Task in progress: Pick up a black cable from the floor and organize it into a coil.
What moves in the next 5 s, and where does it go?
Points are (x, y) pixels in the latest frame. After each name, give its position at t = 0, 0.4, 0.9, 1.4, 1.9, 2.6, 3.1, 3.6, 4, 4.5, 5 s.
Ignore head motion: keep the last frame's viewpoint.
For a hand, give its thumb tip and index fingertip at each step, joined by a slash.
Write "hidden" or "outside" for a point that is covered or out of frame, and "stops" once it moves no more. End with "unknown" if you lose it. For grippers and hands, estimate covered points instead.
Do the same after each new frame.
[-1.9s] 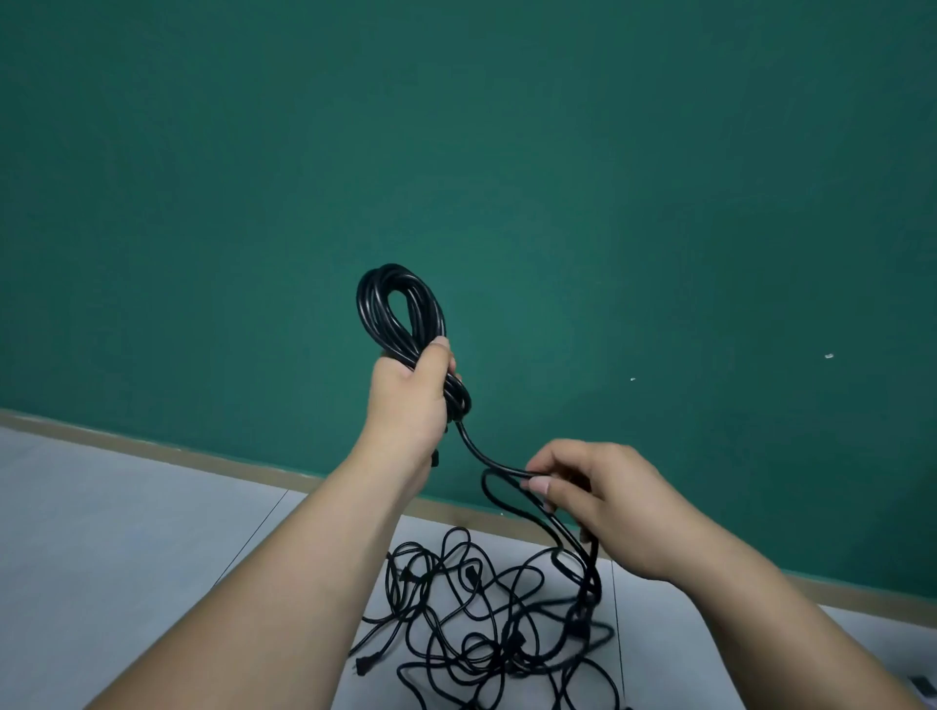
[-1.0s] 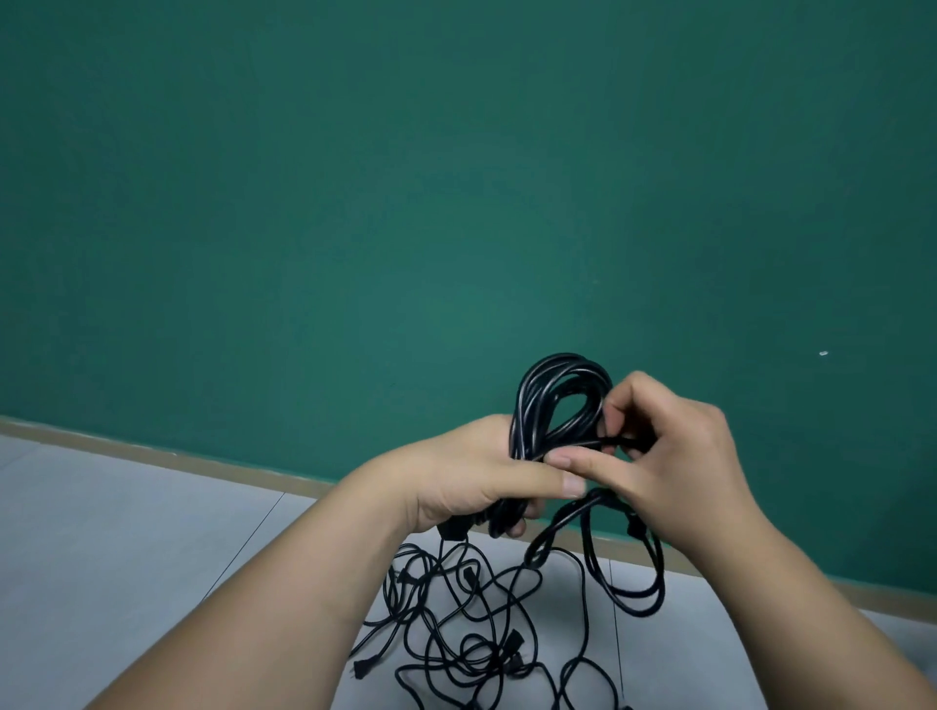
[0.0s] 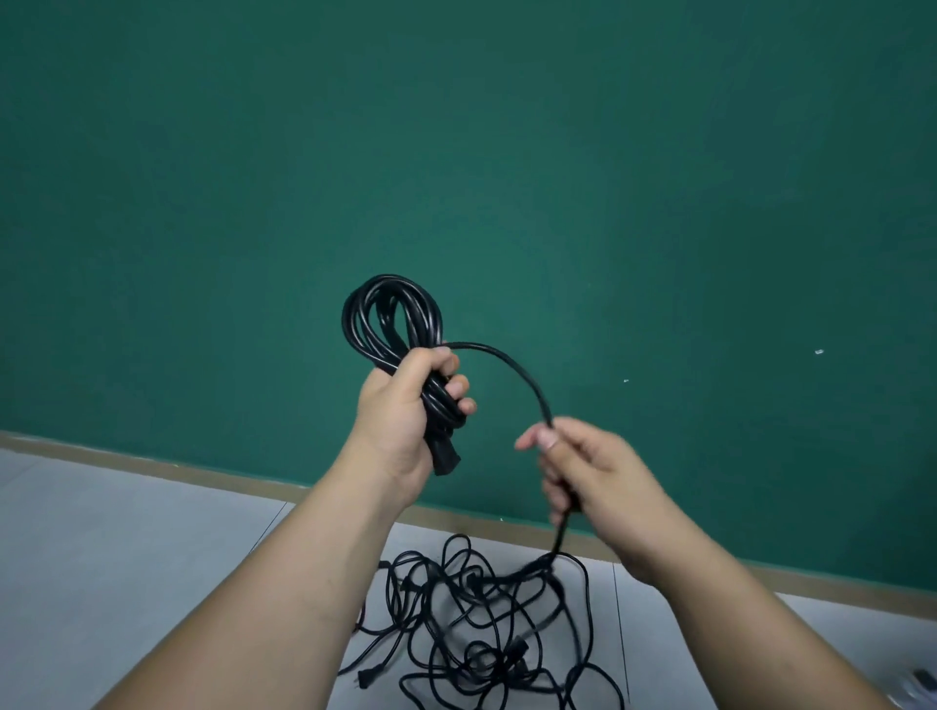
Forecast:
black power cable: (407, 348) (499, 431) (524, 411) (544, 442) (510, 402) (520, 407) (403, 345) (396, 346) (399, 346) (481, 407) (489, 387)
left hand: (451, 359)/(444, 365) (523, 453)/(499, 470) (554, 444)/(541, 462) (558, 487)/(539, 496) (543, 425)/(531, 446) (544, 425)/(549, 437) (444, 359)/(450, 371) (429, 360)/(432, 371) (437, 357)/(433, 364) (522, 420)/(504, 426) (520, 424)/(512, 421)
right hand: (541, 436)/(521, 451) (613, 381)/(585, 374) (582, 422)/(593, 464) (618, 389)/(594, 377) (565, 414)/(565, 413) (569, 406)/(546, 415) (514, 524)/(503, 528) (560, 470)/(553, 472) (512, 521)/(516, 525) (559, 417)/(547, 436) (587, 401)/(594, 447)

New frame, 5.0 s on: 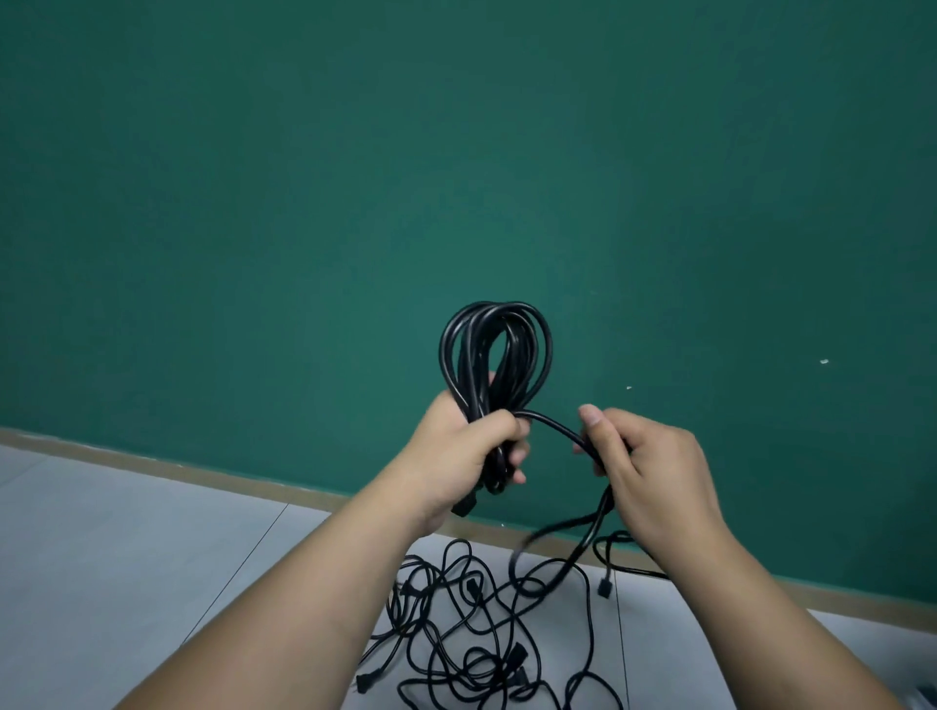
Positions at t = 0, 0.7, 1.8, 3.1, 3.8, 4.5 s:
black power cable: (490, 392) (445, 368) (427, 360) (528, 430) (500, 410) (426, 368)
left hand: (521, 430)/(513, 426) (486, 392)/(480, 388) (467, 380)/(467, 387) (550, 468)/(551, 474) (525, 440)/(547, 433) (464, 380)/(468, 378)
right hand: (589, 407)/(595, 454) (483, 511)/(477, 468) (502, 474)/(478, 457) (583, 412)/(568, 393) (552, 423)/(514, 428) (506, 475)/(506, 498)

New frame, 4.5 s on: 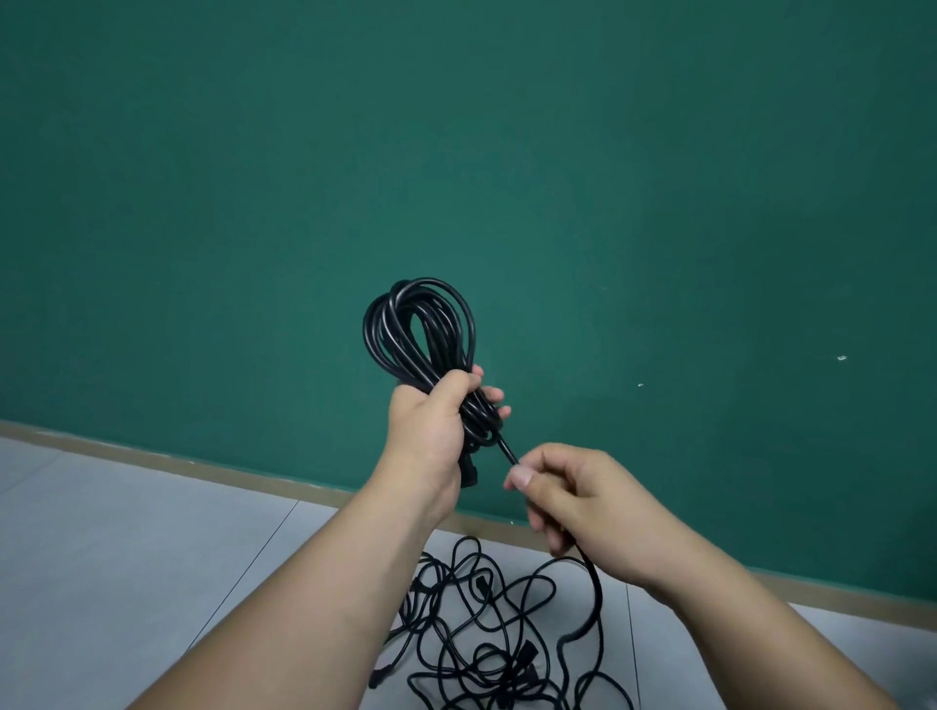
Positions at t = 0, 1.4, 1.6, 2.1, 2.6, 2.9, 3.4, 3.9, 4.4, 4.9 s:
black power cable: (438, 366) (550, 450) (575, 484) (538, 430) (536, 430) (540, 428) (471, 375) (400, 358) (400, 360) (417, 354)
left hand: (475, 377)/(480, 375) (553, 487)/(552, 470) (559, 520)/(566, 503) (563, 471)/(557, 466) (558, 457)/(575, 452) (559, 454)/(583, 442) (503, 388)/(518, 386) (440, 369)/(447, 372) (442, 370)/(450, 376) (449, 366)/(453, 373)
right hand: (518, 473)/(518, 496) (611, 410)/(597, 401) (608, 415)/(615, 407) (615, 416)/(596, 420) (590, 420)/(562, 403) (591, 415)/(558, 399) (548, 459)/(555, 479) (550, 482)/(547, 480) (545, 484)/(553, 506) (546, 493)/(549, 523)

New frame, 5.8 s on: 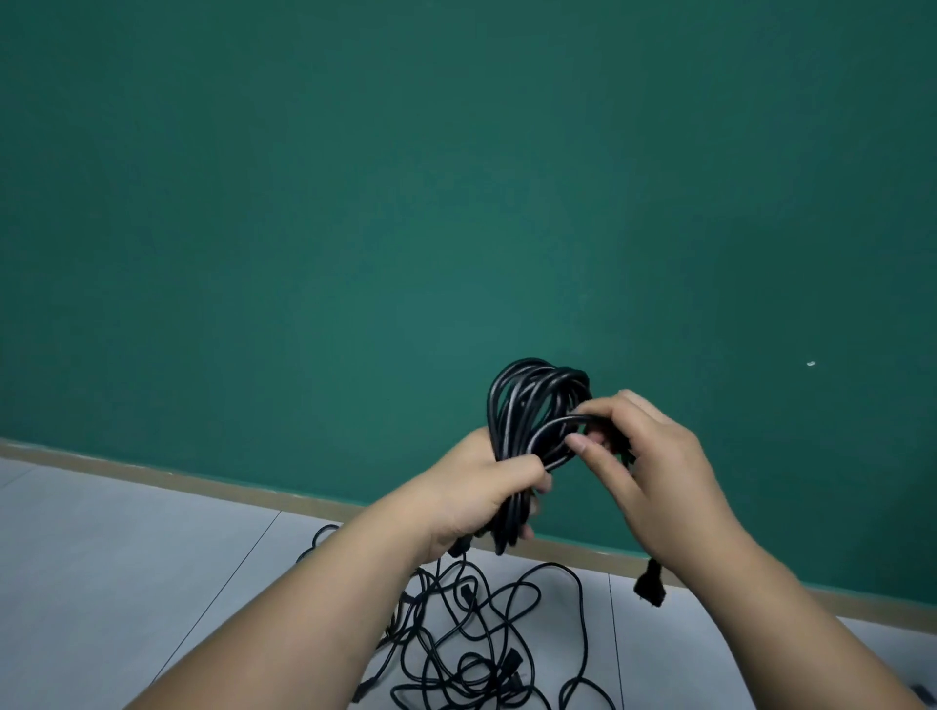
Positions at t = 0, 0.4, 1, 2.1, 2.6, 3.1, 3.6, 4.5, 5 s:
black power cable: (523, 442) (461, 400) (456, 392) (439, 404) (467, 420) (538, 484) (611, 573) (462, 459) (571, 572)
left hand: (547, 481)/(550, 470) (487, 426)/(486, 420) (486, 420)/(486, 417) (458, 433)/(453, 432) (488, 455)/(482, 450) (551, 535)/(542, 534) (621, 616)/(620, 627) (464, 486)/(455, 451) (552, 600)/(543, 565)
right hand: (574, 439)/(570, 424) (633, 393)/(627, 400) (525, 497)/(535, 464) (599, 423)/(598, 409) (594, 437)/(595, 454) (641, 384)/(611, 402) (580, 424)/(565, 428) (506, 520)/(534, 535) (558, 514)/(580, 515)

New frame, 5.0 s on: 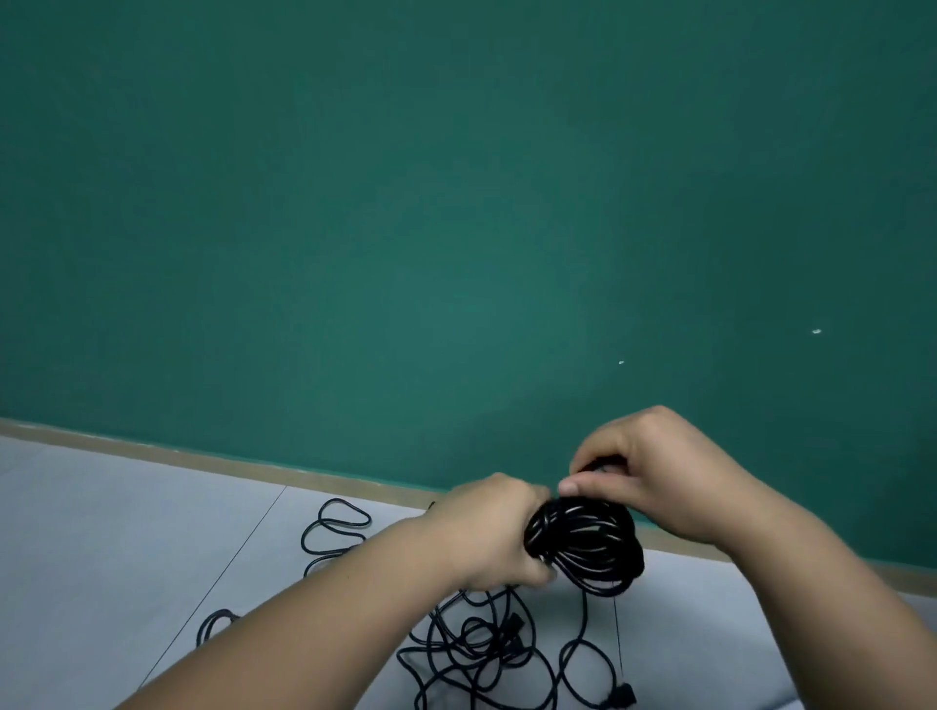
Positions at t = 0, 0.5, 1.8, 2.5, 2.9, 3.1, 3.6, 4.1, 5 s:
black power cable: (568, 539) (533, 433) (578, 436) (592, 431) (640, 484) (617, 428) (571, 396) (558, 392) (606, 422)
left hand: (550, 566)/(541, 532) (560, 472)/(517, 409) (608, 461)/(564, 455) (605, 436)/(573, 451) (635, 478)/(615, 486) (610, 423)/(607, 434) (563, 372)/(559, 389) (549, 363)/(581, 391) (614, 429)/(600, 432)
right hand: (555, 483)/(577, 483) (561, 448)/(564, 458) (581, 444)/(594, 432) (661, 402)/(638, 370) (641, 443)/(631, 430) (641, 448)/(627, 451) (624, 415)/(621, 409) (644, 370)/(626, 364) (723, 334)/(701, 326)

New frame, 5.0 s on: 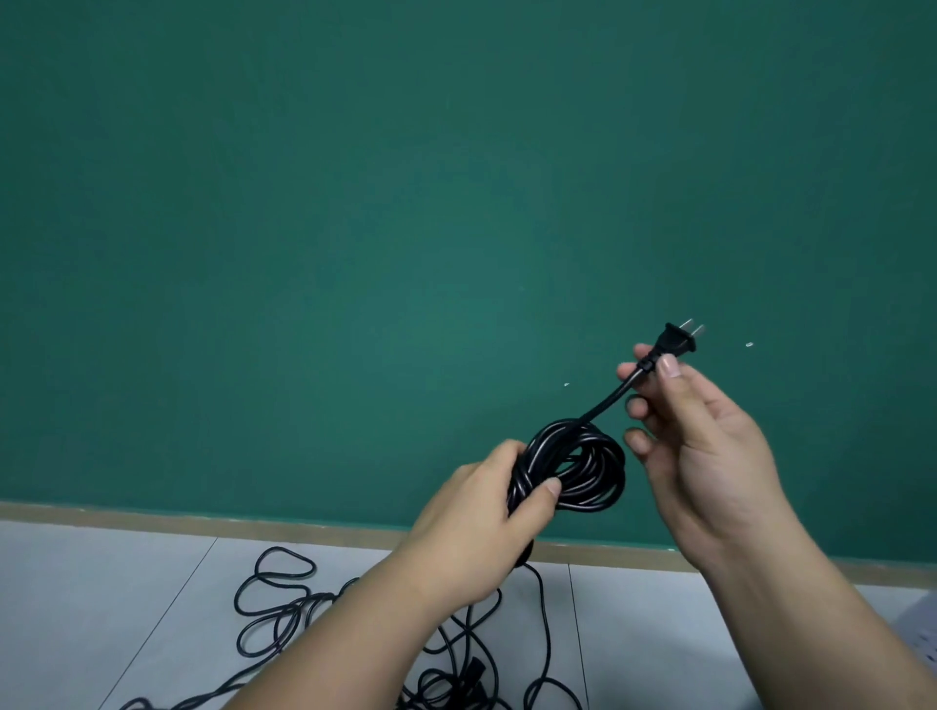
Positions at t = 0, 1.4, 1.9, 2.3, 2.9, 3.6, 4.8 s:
black power cable: (548, 468) (484, 434) (523, 444) (521, 452) (528, 461) (529, 458) (541, 451)
left hand: (556, 477)/(543, 477) (466, 400)/(506, 429) (506, 412)/(516, 431) (504, 417)/(522, 434) (520, 420)/(540, 446) (516, 418)/(552, 433) (519, 421)/(539, 429)
right hand: (661, 367)/(639, 358) (556, 412)/(556, 412) (564, 426)/(558, 416) (568, 425)/(541, 413) (575, 429)/(549, 425) (582, 410)/(593, 401) (565, 422)/(564, 368)

